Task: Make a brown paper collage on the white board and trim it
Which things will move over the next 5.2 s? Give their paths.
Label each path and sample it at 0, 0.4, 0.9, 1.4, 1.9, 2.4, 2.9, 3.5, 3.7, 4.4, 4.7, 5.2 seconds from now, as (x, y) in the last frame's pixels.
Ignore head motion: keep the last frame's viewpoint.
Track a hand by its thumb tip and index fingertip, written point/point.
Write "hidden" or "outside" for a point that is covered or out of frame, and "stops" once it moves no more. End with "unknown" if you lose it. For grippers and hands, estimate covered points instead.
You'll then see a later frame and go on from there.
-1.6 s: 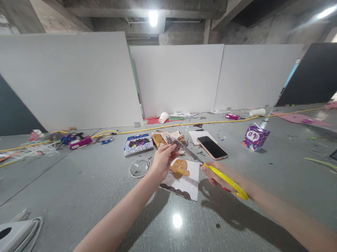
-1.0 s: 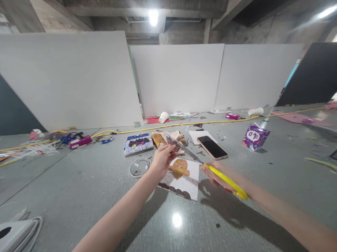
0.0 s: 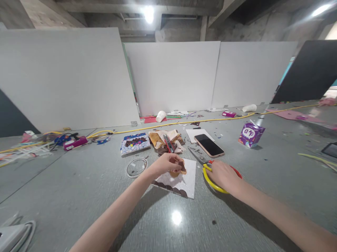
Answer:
scissors with red and yellow handles: (209, 167) (209, 167) (212, 167) (212, 167) (212, 167) (212, 167) (212, 167) (212, 167) (211, 169) (215, 147) (206, 157) (203, 164)
small dark brown paper piece: (182, 167) (186, 176) (189, 185) (189, 194) (190, 194) (190, 195) (191, 196) (184, 180) (179, 171) (175, 148) stops
left hand: (183, 169)/(184, 166) (185, 173)/(187, 175) (186, 182)/(189, 177) (185, 207)/(191, 204) (186, 210)/(194, 202) (185, 208)/(192, 206) (185, 209)/(193, 207) (185, 177)/(187, 179) (181, 169)/(181, 171) (179, 146)/(176, 152) (179, 146)/(177, 152) (176, 146)/(174, 152)
right hand: (207, 168)/(210, 172) (208, 170)/(214, 171) (192, 182)/(193, 187) (194, 192)/(197, 197) (192, 190)/(193, 191) (194, 192)/(192, 192) (193, 201)/(194, 194) (193, 171)/(193, 174) (213, 173)/(213, 169) (208, 152)/(212, 153) (201, 162)/(202, 164) (200, 169)/(200, 172)

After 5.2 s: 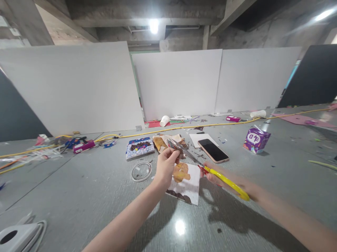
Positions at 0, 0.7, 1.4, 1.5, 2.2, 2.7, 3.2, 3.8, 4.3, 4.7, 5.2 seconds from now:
scissors with red and yellow handles: (207, 169) (207, 170) (207, 171) (207, 170) (208, 170) (208, 169) (208, 168) (212, 170) (215, 169) stops
small dark brown paper piece: (179, 153) (178, 154) (178, 153) (178, 154) (176, 152) (175, 152) (176, 152) (184, 168) (187, 186) (193, 191) (194, 200)
left hand: (180, 151)/(178, 157) (179, 151)/(178, 157) (179, 151)/(177, 157) (179, 151)/(177, 157) (179, 149)/(177, 154) (178, 149)/(176, 155) (178, 150)/(175, 155) (188, 162)/(184, 164) (189, 179)/(186, 185) (191, 187)/(190, 195) (189, 203)/(190, 204)
right hand: (204, 174)/(204, 177) (204, 174)/(204, 181) (201, 173)/(209, 182) (201, 172)/(209, 181) (202, 172)/(211, 180) (203, 172)/(213, 181) (200, 169)/(212, 180) (212, 171)/(216, 173) (195, 184)/(194, 182) (195, 187)/(195, 191) (199, 197)/(200, 201)

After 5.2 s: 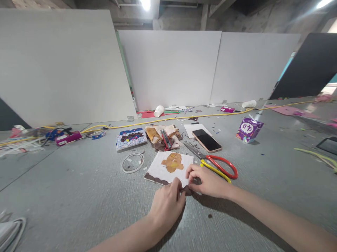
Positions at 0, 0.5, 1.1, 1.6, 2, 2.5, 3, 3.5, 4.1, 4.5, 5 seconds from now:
left hand: (181, 192)/(182, 193) (184, 198)/(187, 199) (186, 205)/(189, 194) (185, 206)/(188, 193) (181, 200)/(187, 193) (180, 199)/(190, 193) (178, 199)/(190, 195) (178, 199)/(188, 196) (178, 200)/(189, 194) (178, 200)/(188, 195) (187, 188)/(190, 181)

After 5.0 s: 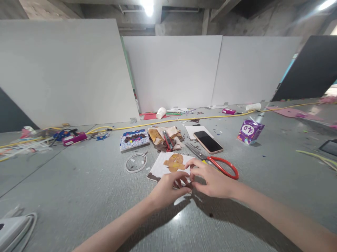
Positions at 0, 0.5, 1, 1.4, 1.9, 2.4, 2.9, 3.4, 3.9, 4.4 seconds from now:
small dark brown paper piece: (189, 185) (189, 183) (182, 175) (186, 183) (186, 187) (183, 182) (175, 173) (170, 170) stops
left hand: (188, 187)/(192, 181) (190, 186)/(190, 187) (184, 176)/(181, 174) (185, 180)/(187, 183) (181, 183)/(183, 185) (178, 178)/(182, 181) (181, 183)/(181, 181) (184, 191)/(182, 193) (185, 189)/(181, 195) (183, 186)/(180, 192)
right hand: (194, 183)/(192, 185) (192, 179)/(193, 182) (201, 165)/(201, 166) (187, 175)/(191, 183) (192, 182)/(194, 190) (189, 179)/(188, 184) (188, 184)/(187, 187) (189, 189)/(188, 192) (189, 187)/(188, 191) (187, 184)/(186, 189)

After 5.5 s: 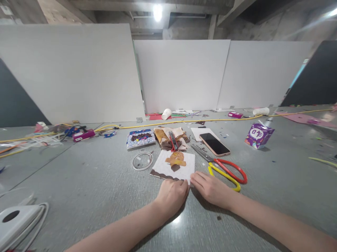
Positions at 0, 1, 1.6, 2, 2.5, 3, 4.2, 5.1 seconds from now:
small dark brown paper piece: (175, 168) (175, 168) (175, 168) (178, 167) (176, 167) (191, 182) stops
left hand: (186, 184)/(184, 191) (187, 183)/(186, 186) (188, 185)/(189, 188) (175, 174)/(174, 180) (174, 165)/(178, 164) (185, 179)/(187, 182) (188, 180)/(190, 183) (179, 180)/(190, 184)
right hand: (195, 184)/(192, 187) (195, 178)/(194, 183) (194, 178)/(193, 183) (195, 179)/(192, 184) (194, 178)/(192, 183) (193, 177)/(195, 180) (196, 180)/(199, 185) (195, 179)/(196, 181)

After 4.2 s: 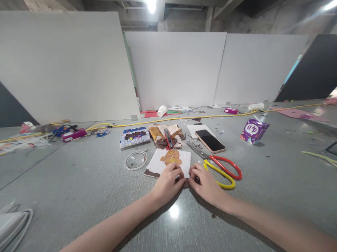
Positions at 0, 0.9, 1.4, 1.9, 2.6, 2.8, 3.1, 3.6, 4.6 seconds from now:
left hand: (183, 178)/(185, 182) (174, 179)/(185, 183) (173, 177)/(182, 183) (173, 177)/(182, 183) (175, 179)/(186, 185) (172, 177)/(182, 182) (170, 177)/(181, 182) (170, 177)/(181, 182) (178, 179)/(188, 184)
right hand: (191, 178)/(194, 184) (191, 177)/(191, 180) (189, 173)/(190, 178) (187, 177)/(188, 181) (187, 177)/(188, 182) (188, 172)/(189, 179) (187, 175)/(189, 181) (186, 177)/(187, 182) (190, 169)/(190, 175)

